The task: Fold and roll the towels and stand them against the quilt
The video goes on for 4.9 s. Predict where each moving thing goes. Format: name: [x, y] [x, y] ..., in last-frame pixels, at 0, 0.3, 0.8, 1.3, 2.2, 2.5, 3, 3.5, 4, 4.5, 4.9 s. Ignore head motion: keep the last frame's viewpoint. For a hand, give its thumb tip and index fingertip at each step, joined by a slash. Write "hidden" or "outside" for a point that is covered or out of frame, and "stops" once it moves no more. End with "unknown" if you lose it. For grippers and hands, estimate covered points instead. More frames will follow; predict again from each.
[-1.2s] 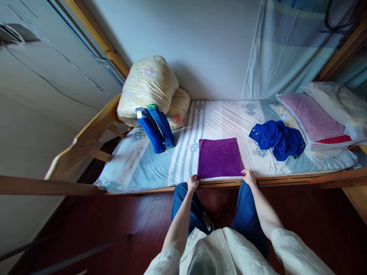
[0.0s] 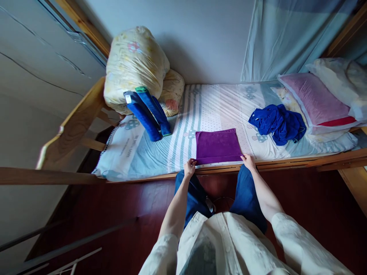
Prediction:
left hand: [195, 161]/[196, 160] [195, 162]/[196, 161] [195, 161]/[195, 161] [196, 161]/[195, 161] [195, 162]/[195, 162] [195, 161]/[194, 161] [202, 165]/[204, 160] [197, 167]/[203, 160] [195, 169]/[203, 161] [195, 159]/[196, 158] [194, 160]/[194, 159]

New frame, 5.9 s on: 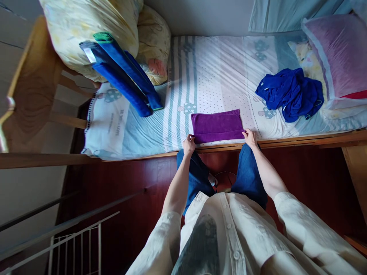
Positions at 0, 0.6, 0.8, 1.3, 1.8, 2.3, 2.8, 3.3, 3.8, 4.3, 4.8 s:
left hand: [192, 137]/[194, 136] [193, 138]/[194, 137] [194, 138]/[193, 134] [199, 143]/[202, 134] [194, 147]/[202, 140] [194, 140]/[195, 137] [192, 137]/[192, 138] [192, 137]/[192, 137] [192, 138]/[191, 137] [191, 138]/[191, 134] [198, 143]/[201, 134]
right hand: [242, 132]/[241, 132] [242, 132]/[241, 132] [243, 131]/[242, 128] [240, 137]/[234, 130] [242, 139]/[236, 135] [238, 134]/[238, 131] [238, 131]/[240, 134] [238, 131]/[242, 135] [239, 131]/[241, 134] [243, 131]/[240, 127] [238, 136]/[232, 129]

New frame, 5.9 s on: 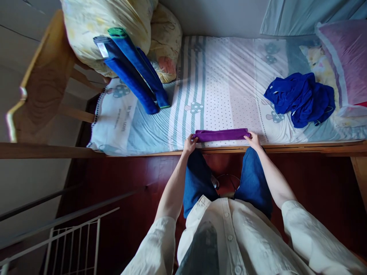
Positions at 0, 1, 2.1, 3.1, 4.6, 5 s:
purple towel: [222, 135] [221, 138] [222, 137] [180, 125] [113, 83] [122, 84]
left hand: [196, 138]/[197, 136] [195, 136]/[195, 137] [201, 131]/[196, 131] [178, 112]/[170, 99] [151, 109]/[143, 105] [153, 109]/[145, 105]
right hand: [243, 136]/[244, 134] [242, 135]/[245, 137] [253, 151]/[254, 145] [166, 112]/[176, 102] [71, 69]/[89, 61] [100, 83]/[111, 70]

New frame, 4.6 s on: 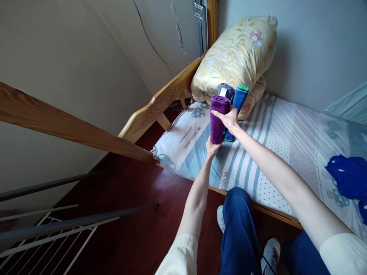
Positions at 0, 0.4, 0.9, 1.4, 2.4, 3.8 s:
purple towel: [218, 120] [219, 120] [220, 116] [221, 115] [226, 123] [226, 123]
left hand: [221, 142]/[216, 136] [221, 142]/[217, 136] [221, 139]/[215, 133] [220, 139]/[214, 130] [272, 209]/[277, 200] outside
right hand: [209, 108]/[216, 103] [209, 117]/[218, 109] [212, 114]/[221, 105] [216, 117]/[225, 102] [358, 221]/[359, 217] unknown

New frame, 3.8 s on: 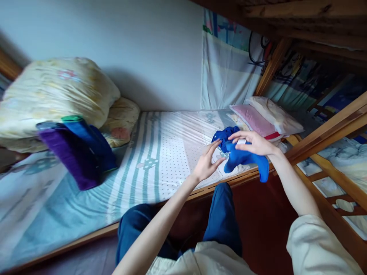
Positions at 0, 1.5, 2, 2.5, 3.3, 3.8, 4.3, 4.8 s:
blue towel: [248, 159] [269, 213] [259, 190] [211, 202] [158, 227] [157, 233] [166, 159] [166, 157]
left hand: [221, 158]/[221, 147] [240, 196]/[235, 177] [181, 198]/[191, 189] [5, 248]/[43, 228] outside outside [58, 157]/[55, 165] [90, 180]/[91, 181]

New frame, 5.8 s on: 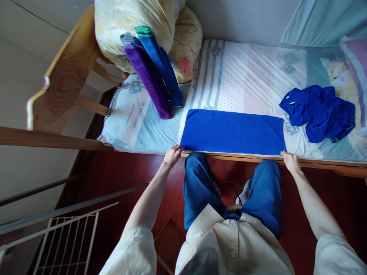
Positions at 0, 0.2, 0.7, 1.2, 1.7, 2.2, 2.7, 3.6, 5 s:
left hand: [180, 150]/[185, 150] [189, 144]/[193, 141] [219, 140]/[220, 131] [217, 142]/[219, 132] [218, 143]/[219, 132] [218, 143]/[220, 131] [218, 142]/[219, 131] [193, 134]/[191, 125] [220, 127]/[219, 117]

